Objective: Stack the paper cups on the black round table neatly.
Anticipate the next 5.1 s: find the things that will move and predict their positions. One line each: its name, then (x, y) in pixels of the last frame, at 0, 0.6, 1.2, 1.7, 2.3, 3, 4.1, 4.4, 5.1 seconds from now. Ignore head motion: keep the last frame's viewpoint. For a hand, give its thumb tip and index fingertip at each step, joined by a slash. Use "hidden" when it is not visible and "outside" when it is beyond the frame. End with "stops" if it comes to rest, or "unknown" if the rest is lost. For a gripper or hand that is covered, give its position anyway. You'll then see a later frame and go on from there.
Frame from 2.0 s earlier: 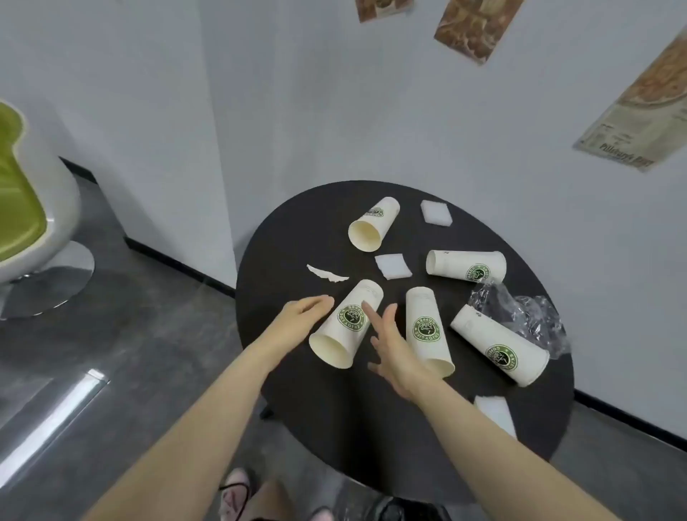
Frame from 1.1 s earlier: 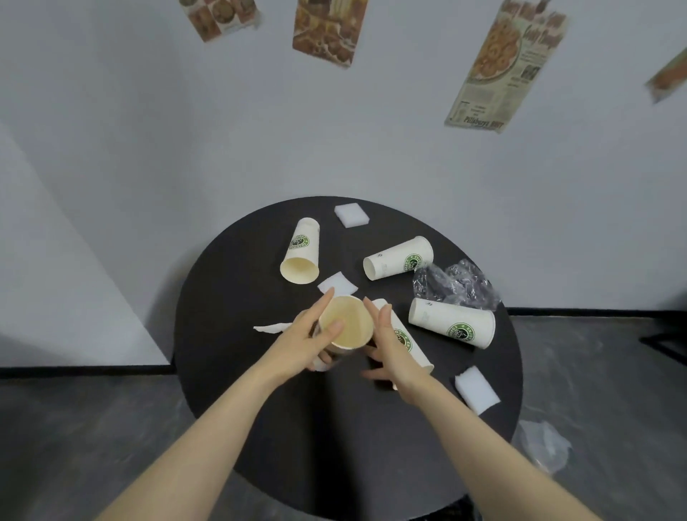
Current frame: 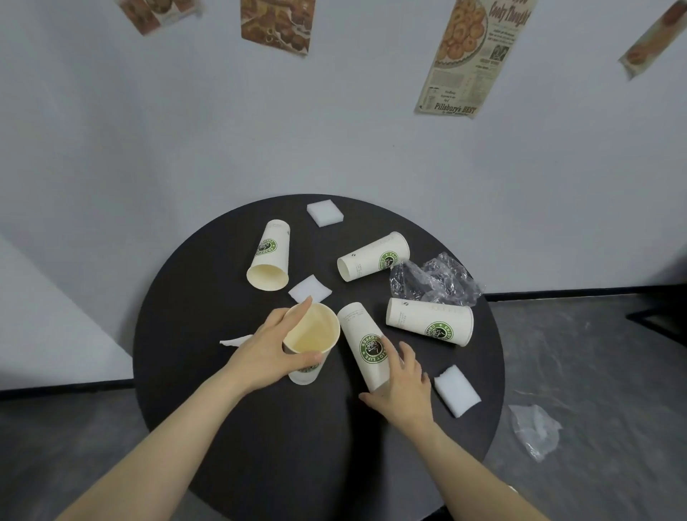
white paper cup with green logo: (310, 342) (310, 347) (304, 353) (298, 372) (319, 361) (348, 336) (343, 335) (339, 338) (328, 343)
white paper cup with green logo: (366, 345) (364, 348) (422, 291) (322, 307) (339, 321) (356, 303) (350, 301) (348, 302) (333, 320)
white paper cup with green logo: (430, 321) (430, 321) (430, 321) (430, 321) (430, 321) (429, 316) (434, 320) (444, 263) (351, 293)
left hand: (322, 351)/(310, 292) (320, 358)/(310, 300) (303, 330)/(294, 271) (287, 363)/(278, 277) (341, 344)/(334, 282) (364, 326)/(355, 267) (357, 322)/(346, 261) (356, 319)/(344, 254) (338, 329)/(327, 258)
right hand: (359, 394)/(386, 336) (356, 391)/(397, 347) (438, 318)/(481, 245) (315, 326)/(321, 244) (343, 331)/(357, 291) (441, 330)/(456, 286) (452, 343)/(467, 302) (464, 278)/(483, 219) (339, 318)/(338, 249)

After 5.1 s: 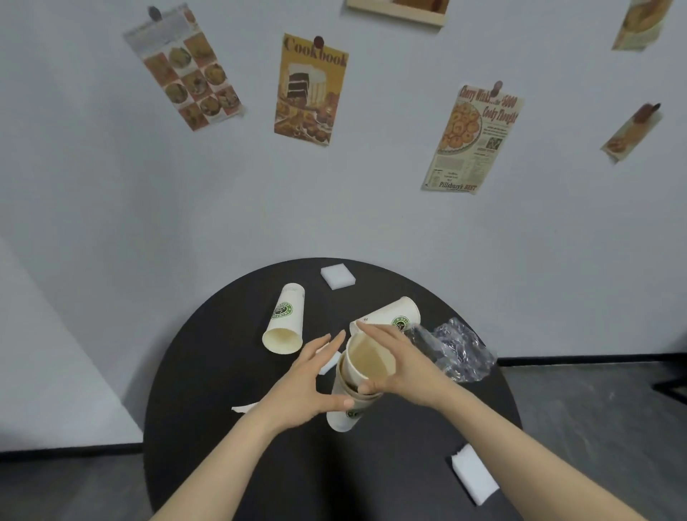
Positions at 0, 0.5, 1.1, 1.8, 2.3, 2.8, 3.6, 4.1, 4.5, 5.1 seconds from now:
white paper cup with green logo: (345, 416) (346, 421) (358, 386) (360, 402) (357, 404) (358, 396) stops
white paper cup with green logo: (350, 391) (362, 401) hidden hidden hidden (364, 383) stops
white paper cup with green logo: (367, 363) (367, 368) (371, 336) (372, 352) (371, 360) (367, 376) stops
white paper cup with green logo: (389, 317) (389, 317) (390, 316) (386, 296) (425, 297) (381, 338) (379, 352) stops
white paper cup with green logo: (286, 319) (286, 319) (286, 319) (286, 319) (286, 319) (286, 319) (286, 319) (288, 318) (280, 281) (404, 286)
left hand: (355, 401)/(345, 328) (385, 399)/(374, 328) (388, 351)/(374, 292) (393, 369)/(377, 301) (394, 381)/(363, 313) (377, 387)/(349, 314) (276, 352)/(253, 312) (244, 356)/(221, 321) (279, 320)/(249, 275) (403, 306)/(384, 234)
right hand: (356, 389)/(355, 320) (382, 344)/(380, 311) (398, 316)/(404, 289) (411, 288)/(403, 270) (458, 299)/(451, 252) (398, 351)/(370, 336) (305, 314)/(259, 286) (306, 335)/(258, 337) (282, 303)/(267, 252) (400, 298)/(417, 243)

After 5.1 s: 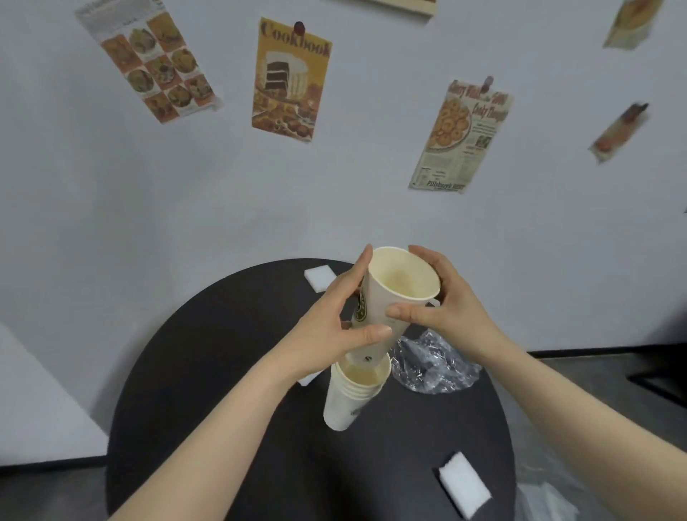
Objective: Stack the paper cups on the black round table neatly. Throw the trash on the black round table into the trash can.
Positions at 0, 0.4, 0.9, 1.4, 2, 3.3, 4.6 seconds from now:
white paper cup with green logo: (346, 406) (342, 411) (345, 404) (264, 298) (255, 310) hidden (252, 295)
white paper cup with green logo: (352, 394) (352, 392) (351, 390) (266, 278) (254, 287) hidden (254, 271)
white paper cup with green logo: (355, 388) (354, 387) (353, 386) (267, 272) (254, 282) hidden (254, 266)
white paper cup with green logo: (363, 373) (360, 375) (355, 379) (266, 264) (254, 273) hidden (254, 262)
white paper cup with green logo: (391, 301) (368, 352) (359, 348) (266, 240) (252, 253) hidden (253, 251)
left hand: (390, 325)/(369, 245) (368, 387)/(351, 313) (350, 362)/(339, 313) (263, 248)/(248, 220) (246, 260)/(230, 237) outside outside/(372, 500)
right hand: (387, 316)/(404, 253) (362, 389)/(379, 322) (363, 377)/(376, 326) (270, 258)/(280, 229) (255, 265)/(264, 237) outside (460, 510)/(451, 465)

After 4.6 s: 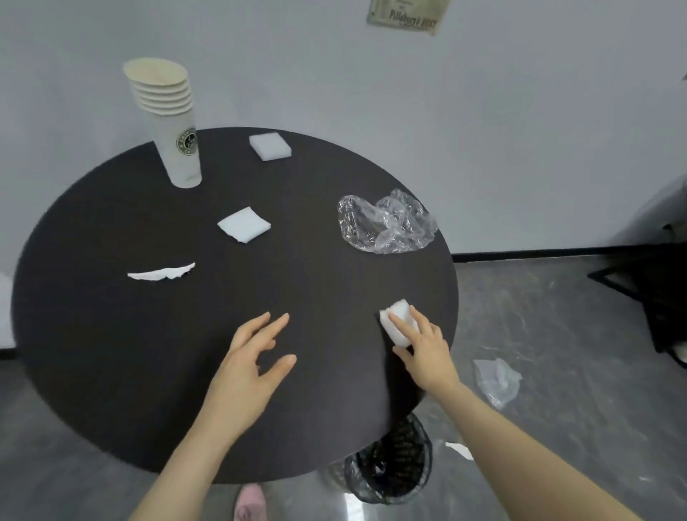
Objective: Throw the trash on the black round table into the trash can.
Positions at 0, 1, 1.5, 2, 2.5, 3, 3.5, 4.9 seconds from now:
rectangular white foam block: (398, 322) (224, 250) (245, 245) (393, 300) (539, 429) (441, 458) (424, 448) (424, 448)
torn white paper strip: (162, 273) (170, 271) (185, 268) (335, 311) (478, 432) (401, 451) (390, 432) hidden
left hand: (292, 356)/(290, 314) (174, 270)/(163, 251) (184, 267)/(184, 267) (341, 314)/(344, 307) (487, 438)/(487, 433) (407, 452)/(408, 448) (402, 455)/(395, 435) (337, 225)/(328, 201)
right hand: (397, 345)/(393, 308) (235, 279)/(222, 235) (257, 275)/(245, 229) (392, 338)/(394, 284) (528, 458)/(533, 408) (434, 477)/(442, 436) (417, 473)/(426, 434) (383, 254)/(398, 193)

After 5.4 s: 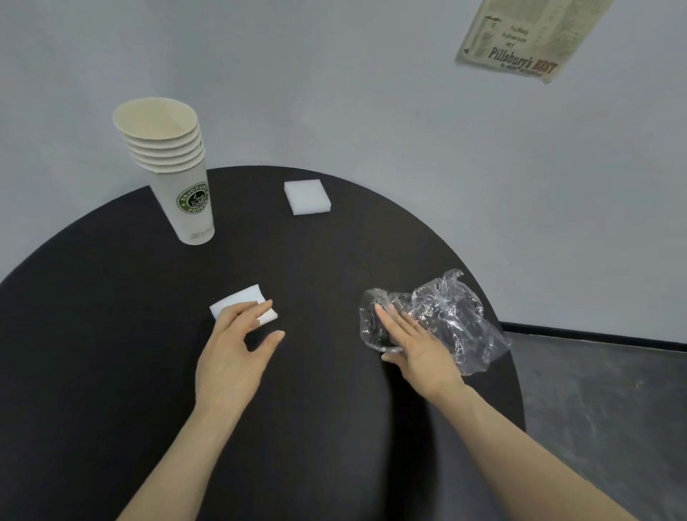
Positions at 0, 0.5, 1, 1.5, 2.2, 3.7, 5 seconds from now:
thin white foam square: (243, 305) (256, 310) (309, 341) outside outside hidden hidden
crumpled clear plastic wrap: (435, 322) (414, 306) (454, 341) outside outside hidden hidden
left hand: (279, 330)/(271, 301) (267, 325)/(251, 278) (320, 361)/(311, 314) outside outside outside (265, 308)/(251, 275)
right hand: (384, 349)/(380, 302) (391, 326)/(363, 282) (446, 370)/(414, 325) outside outside outside (291, 231)/(312, 196)

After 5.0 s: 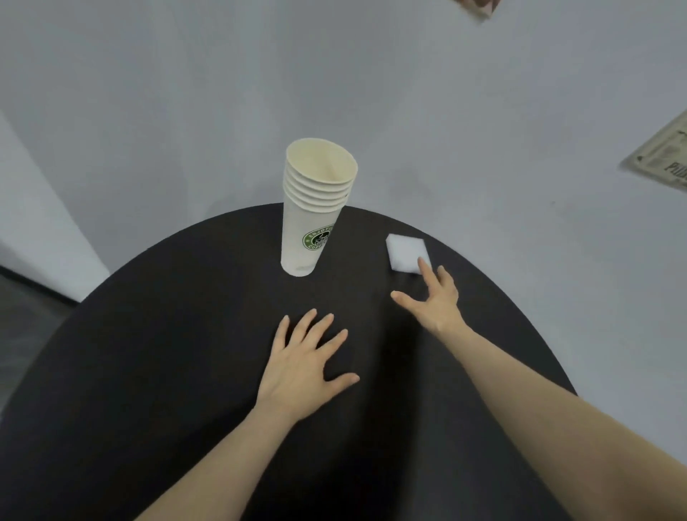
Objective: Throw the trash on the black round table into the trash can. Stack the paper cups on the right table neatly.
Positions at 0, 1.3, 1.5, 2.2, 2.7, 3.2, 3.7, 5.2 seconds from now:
square white foam block: (407, 254) (405, 246) (404, 246) (420, 301) outside outside outside hidden
left hand: (357, 371)/(344, 325) (354, 373)/(342, 337) (353, 375)/(342, 338) (352, 373)/(343, 339) outside outside outside unknown
right hand: (395, 290)/(422, 258) (395, 258)/(409, 242) (380, 256)/(405, 245) (414, 319)/(429, 284) outside outside outside unknown

